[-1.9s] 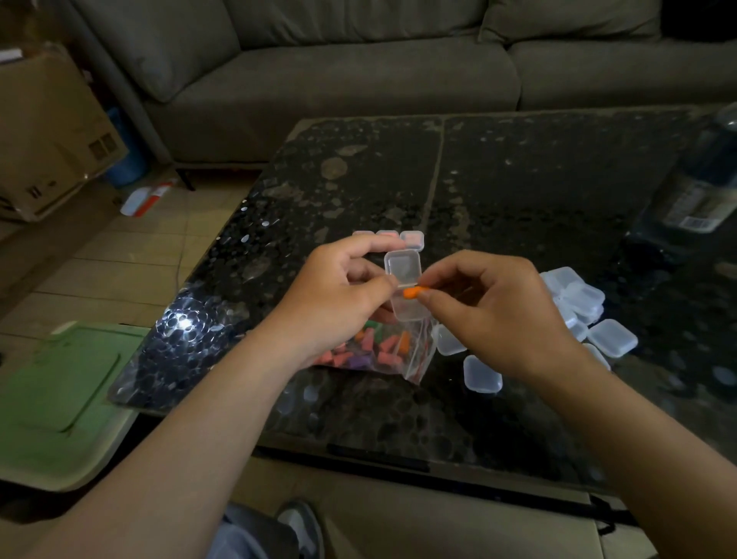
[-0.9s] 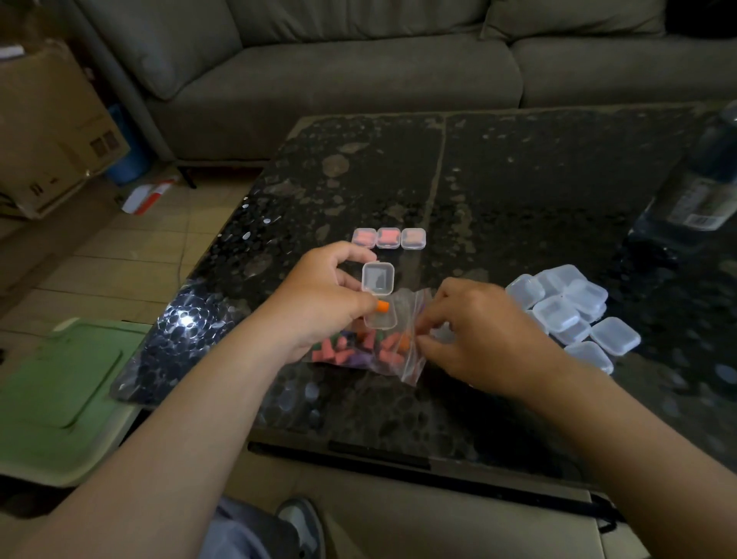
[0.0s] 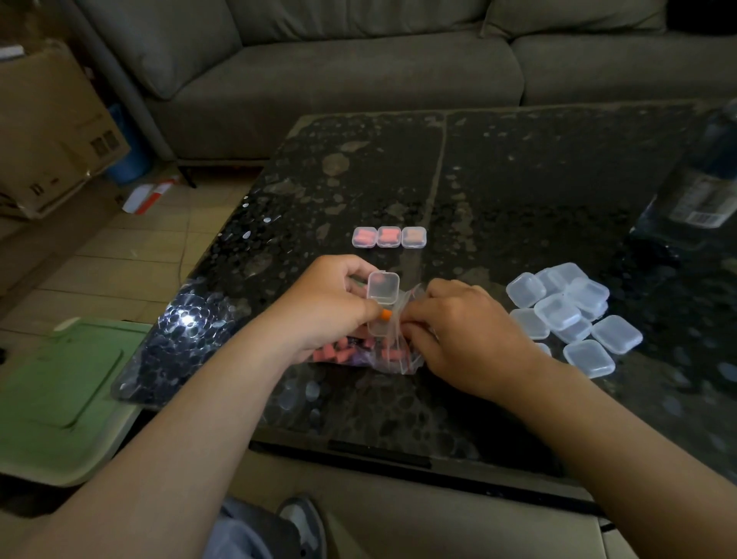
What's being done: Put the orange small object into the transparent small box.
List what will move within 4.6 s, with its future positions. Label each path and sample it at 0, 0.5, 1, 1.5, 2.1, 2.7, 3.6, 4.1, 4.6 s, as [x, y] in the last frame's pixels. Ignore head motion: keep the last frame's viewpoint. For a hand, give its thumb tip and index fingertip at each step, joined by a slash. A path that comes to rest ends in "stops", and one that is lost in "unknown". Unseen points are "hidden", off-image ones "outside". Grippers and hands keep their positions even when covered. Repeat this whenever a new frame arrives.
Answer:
small clear hinged box: [383, 305] [388, 283] [400, 272] [400, 272] [403, 264] [422, 271] [424, 280] [424, 280] [427, 272]
orange foam earplug: [386, 313] [393, 291] [407, 282] [405, 284] [406, 275] hidden hidden hidden hidden
orange foam earplug: [417, 309] [423, 292] [402, 292] [403, 295] [409, 285] hidden hidden hidden hidden
left hand: [390, 316]/[392, 287] [394, 293]/[389, 267] [403, 283]/[407, 266] [402, 283]/[409, 265] [395, 267]/[409, 255] [416, 279]/[428, 263] [416, 285]/[424, 270] [414, 286]/[422, 272] [438, 271]/[425, 261]
right hand: [398, 318]/[390, 321] [425, 279]/[428, 289] [409, 296]/[412, 290] [413, 301]/[405, 288] [416, 295]/[413, 243] [431, 267]/[422, 249] [429, 278]/[425, 270] [429, 279]/[425, 273] [430, 277]/[430, 261]

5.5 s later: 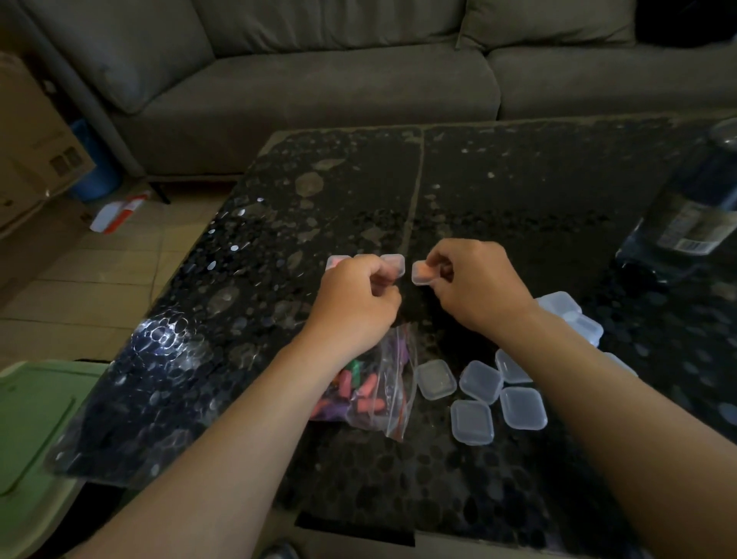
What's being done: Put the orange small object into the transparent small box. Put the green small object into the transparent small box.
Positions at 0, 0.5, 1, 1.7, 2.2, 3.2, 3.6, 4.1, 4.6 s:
small clear hinged box: [435, 379] [435, 379] [435, 379] [435, 379] [437, 379] [424, 320] [422, 319] [428, 329] [431, 331]
left hand: [394, 287]/[407, 276] [397, 287]/[408, 280] [392, 288]/[404, 282] [391, 288]/[403, 281] [442, 353]/[447, 326] [428, 338]/[441, 289] [422, 319]/[429, 306] [428, 330]/[440, 326] [422, 329]/[440, 327]
right hand: [434, 277]/[427, 259] [431, 273]/[424, 254] [430, 272]/[420, 254] [428, 270]/[419, 251] [450, 282]/[438, 275] [444, 316]/[433, 308] [427, 317]/[428, 310] [424, 328]/[427, 306] [425, 338]/[423, 308]

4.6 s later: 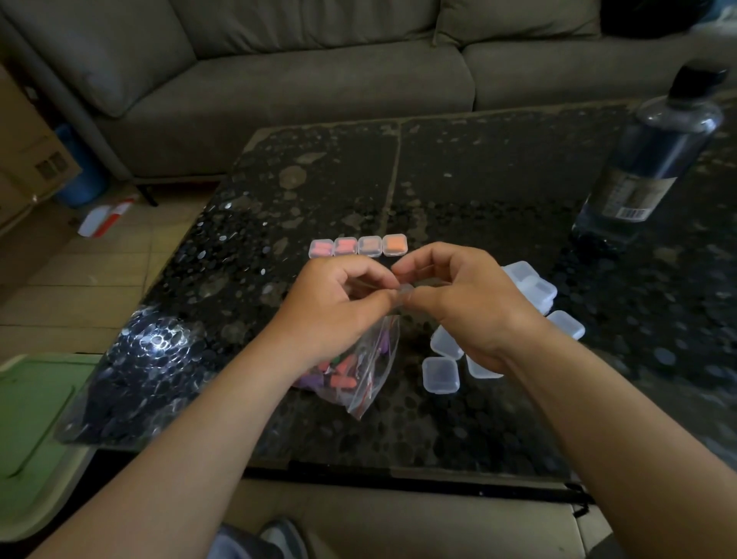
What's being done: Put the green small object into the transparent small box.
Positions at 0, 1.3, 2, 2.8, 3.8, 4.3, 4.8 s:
zip bag of colorful earplugs: [348, 368] [348, 368] [348, 346] [350, 338] [348, 343] [348, 343] [353, 337]
small clear hinged box: [401, 296] [341, 289] [331, 305] [332, 327] stops
left hand: [393, 295]/[406, 288] [316, 262]/[329, 267] [323, 299]/[329, 274] [331, 322]/[330, 303] [333, 323]/[329, 305] [334, 324]/[330, 305] [330, 320]/[328, 299]
right hand: [395, 301]/[392, 275] [381, 324]/[369, 285] [408, 298]/[384, 299] [369, 289]/[383, 326] [361, 321]/[365, 333] [370, 312]/[370, 327] [408, 300]/[393, 297]

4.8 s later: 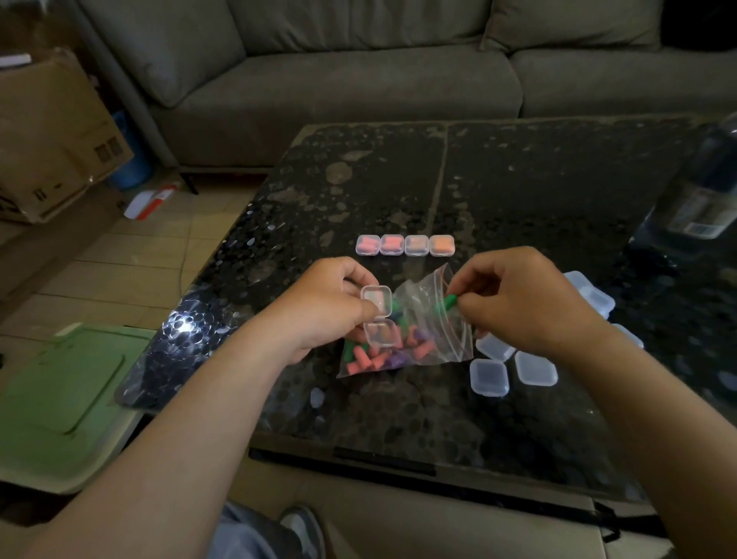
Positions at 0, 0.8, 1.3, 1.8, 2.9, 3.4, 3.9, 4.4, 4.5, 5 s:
zip bag of colorful earplugs: [403, 332] [404, 340] [404, 340] [401, 334] [391, 341] [400, 330] [406, 338] stops
small clear hinged box: [379, 317] [415, 286] [410, 288] [374, 309] [378, 315] [375, 304] [394, 288] [400, 284] stops
green foam earplug: [450, 302] [420, 290] [418, 298] [382, 316] [385, 322] [383, 311] [402, 294] [407, 290] stops
green foam earplug: hidden hidden hidden hidden hidden [428, 304] [443, 274] [412, 301] stops
left hand: [379, 313]/[379, 292] [415, 286]/[411, 255] [410, 297]/[407, 260] [378, 318]/[381, 294] [376, 326]/[380, 303] [378, 310]/[376, 288] [397, 291]/[393, 274] [401, 288]/[399, 271] [401, 287]/[398, 270] [401, 284]/[402, 262]
right hand: [461, 300]/[447, 296] [435, 285]/[427, 287] [431, 293]/[424, 291] [431, 307]/[429, 319] [413, 310]/[412, 324] [439, 286]/[431, 295] [454, 265]/[450, 273] [427, 288]/[426, 298] [426, 290]/[426, 299] [436, 279]/[430, 269]

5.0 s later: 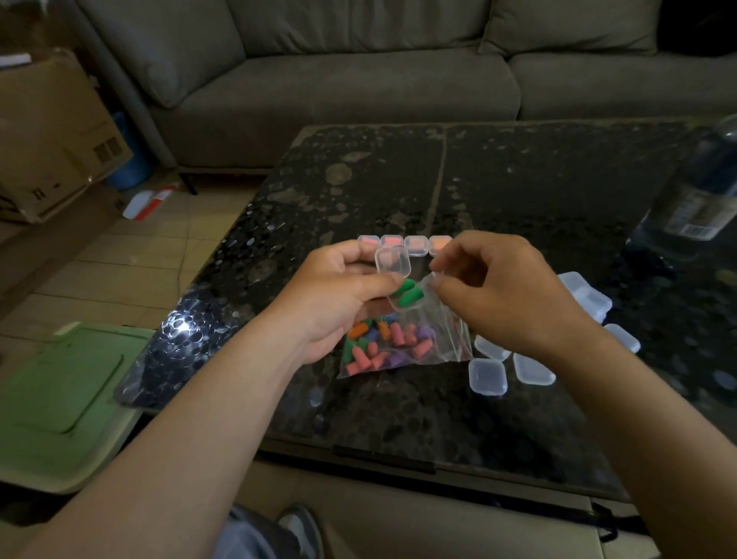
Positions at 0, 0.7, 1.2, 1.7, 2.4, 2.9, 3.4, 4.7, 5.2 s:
small clear hinged box: [400, 278] [419, 284] [421, 285] [422, 286] [465, 259] [479, 244] [470, 246] stops
left hand: [400, 283]/[401, 262] [418, 292]/[426, 282] [416, 291]/[427, 289] [416, 289]/[427, 291] [457, 269]/[462, 243] [443, 256]/[453, 245] [455, 260]/[463, 258] [469, 280]/[471, 277] [512, 349]/[489, 334]
right hand: [435, 279]/[429, 268] [425, 277]/[426, 264] [426, 279]/[424, 276] [428, 281]/[426, 277] [466, 271]/[467, 251] [478, 254]/[483, 230] [471, 254]/[474, 234] [477, 244]/[477, 232] [503, 282]/[489, 278]

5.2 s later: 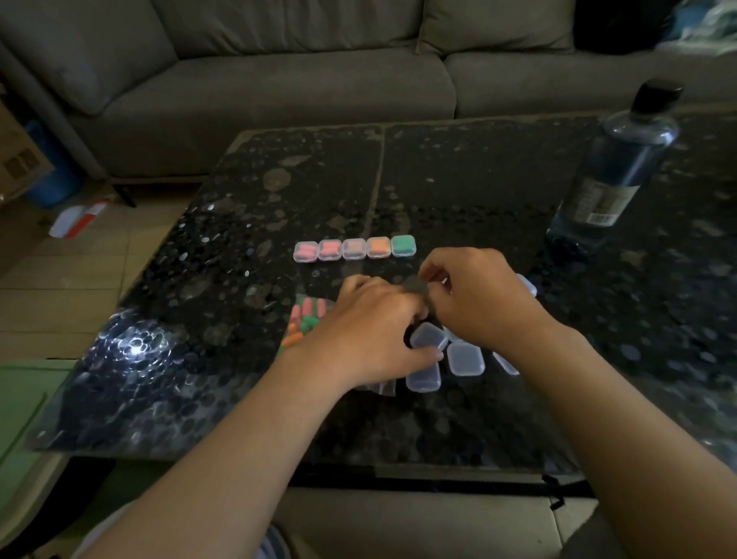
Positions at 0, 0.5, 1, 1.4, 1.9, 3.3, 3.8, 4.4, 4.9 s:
zip bag of colorful earplugs: [317, 328] [317, 328] [317, 328] [317, 328] [317, 328] [350, 336] [343, 343] stops
small clear hinged box: [428, 339] [428, 336] [413, 289] [406, 275] [396, 278] [320, 319] [326, 326] stops
pink foam earplug: hidden hidden hidden hidden hidden [368, 351] [368, 351] [367, 350] [380, 337]
left hand: [443, 345]/[420, 332] [437, 342]/[424, 325] [412, 293]/[416, 270] [408, 281]/[409, 266] [399, 288]/[401, 267] [319, 312]/[327, 299] [324, 316]/[332, 303] [324, 319]/[335, 305] [325, 308]/[336, 298]
right hand: [433, 280]/[420, 277] [427, 286]/[418, 281] [414, 282]/[405, 285] [414, 275]/[408, 263] [391, 290]/[389, 263] [404, 289]/[395, 273] [385, 338]/[381, 346] [375, 338]/[375, 342] [384, 329]/[381, 326]

